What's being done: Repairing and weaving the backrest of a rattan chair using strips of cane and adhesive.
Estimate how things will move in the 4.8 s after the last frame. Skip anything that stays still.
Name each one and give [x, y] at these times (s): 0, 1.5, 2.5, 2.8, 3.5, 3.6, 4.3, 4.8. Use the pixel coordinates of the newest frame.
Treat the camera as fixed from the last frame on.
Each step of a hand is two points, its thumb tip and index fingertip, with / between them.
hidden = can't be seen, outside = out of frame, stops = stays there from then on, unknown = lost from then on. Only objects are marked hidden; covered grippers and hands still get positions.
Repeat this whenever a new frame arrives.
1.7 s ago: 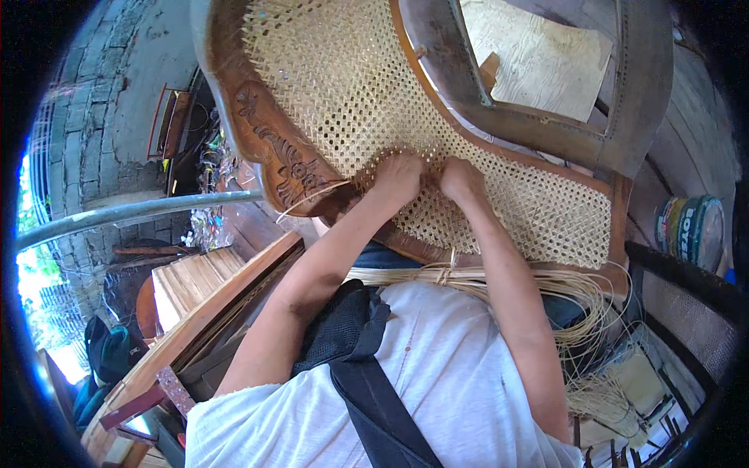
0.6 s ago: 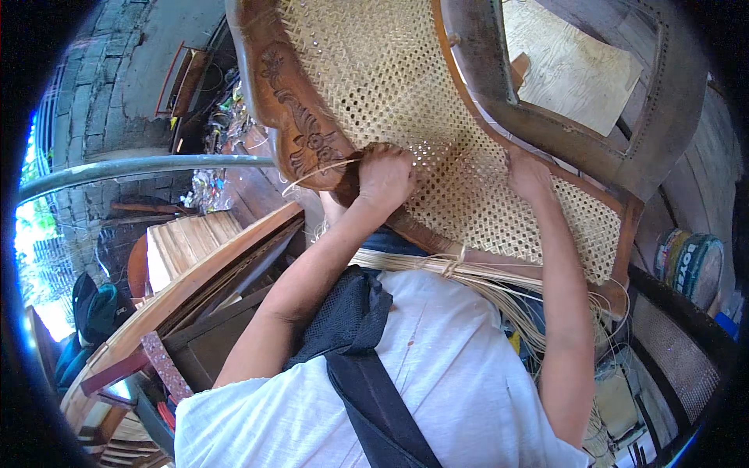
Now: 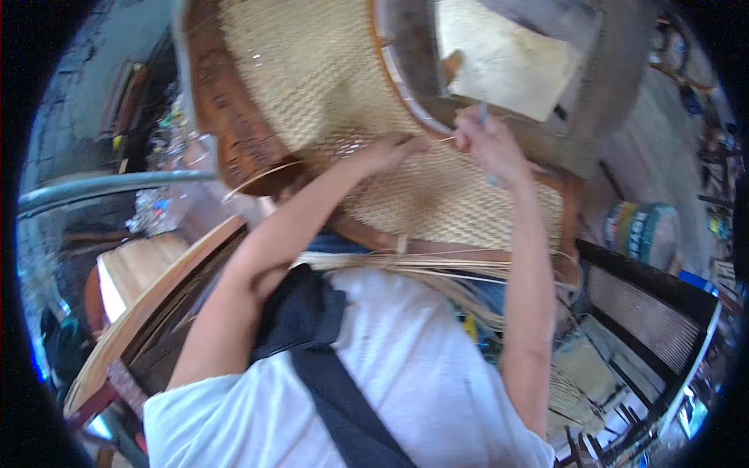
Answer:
thin cane weaving strip: [442, 140] [390, 151] [387, 150] [390, 151] [433, 141] [423, 144] [400, 154] [401, 154]
small metal weaving tool: [483, 116] [394, 158] [399, 161] [398, 160] [456, 134] [442, 141] hidden hidden
left hand: [419, 146]/[414, 149] [384, 147]/[382, 140] [386, 153]/[378, 145] [384, 155]/[380, 148] [426, 143]/[417, 144] [413, 144]/[405, 138] [386, 149]/[382, 144] [390, 156]/[387, 148]
right hand: [460, 120]/[458, 123] [403, 158]/[408, 157] [412, 166]/[415, 160] [410, 163]/[412, 159] [444, 145]/[462, 147] [431, 150]/[446, 151] [419, 154]/[418, 154] [418, 155]/[419, 151]

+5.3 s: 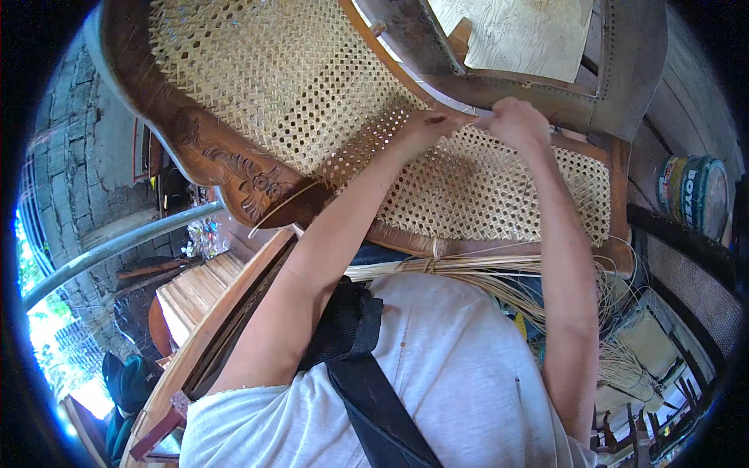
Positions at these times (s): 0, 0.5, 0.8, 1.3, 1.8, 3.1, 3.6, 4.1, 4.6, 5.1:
thin cane weaving strip: [468, 121] [436, 141] [437, 145] [461, 139] [415, 137] [441, 126] [452, 134] [471, 130] [458, 134] [457, 140]
small metal weaving tool: [486, 115] hidden hidden hidden [435, 122] [463, 145] [458, 145] [490, 117] [467, 131] [468, 130]
left hand: [459, 128]/[454, 126] [427, 139]/[416, 134] [424, 143]/[418, 137] [428, 153]/[422, 147] [404, 164]/[399, 159] [442, 133]/[432, 129] [441, 136]/[434, 134] [449, 148]/[446, 140] [455, 135]/[450, 133] [449, 140]/[444, 138]
right hand: [481, 124]/[497, 120] [450, 140]/[451, 134] [452, 136]/[454, 130] [486, 132]/[495, 129] [428, 136]/[432, 132] [474, 148]/[472, 135] [467, 142]/[470, 137] [483, 126]/[501, 122] [463, 138]/[480, 130] [464, 135]/[467, 127]

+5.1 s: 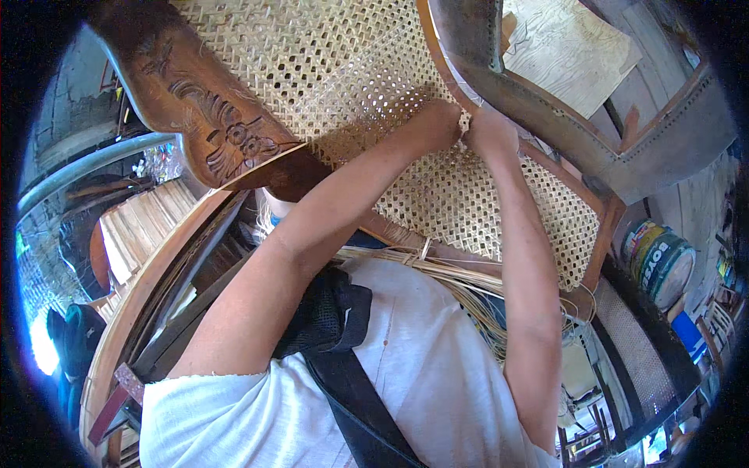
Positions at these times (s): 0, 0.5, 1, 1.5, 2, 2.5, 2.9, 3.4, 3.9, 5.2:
thin cane weaving strip: [462, 132] [474, 130] [459, 137] [485, 129] [472, 123] [476, 129] [487, 133] [491, 126] [481, 127] [490, 124]
small metal weaving tool: [478, 128] [479, 127] [479, 126] [519, 116] [481, 139] [487, 136] [491, 133] [497, 131] hidden hidden
left hand: [454, 130]/[449, 126] [454, 138]/[456, 128] [443, 143]/[443, 137] [464, 133]/[465, 120] [468, 121]/[459, 114] [464, 132]/[461, 126] [462, 133]/[457, 130] [484, 119]/[475, 119] [476, 126]/[467, 117] [483, 123]/[481, 126]
right hand: [472, 131]/[478, 123] [490, 133]/[505, 129] [473, 135]/[481, 130] [511, 124]/[519, 125] [491, 138]/[495, 132] [490, 130]/[492, 124] [505, 133]/[522, 128] [506, 132]/[517, 130] [492, 133]/[498, 128] [500, 133]/[506, 126]

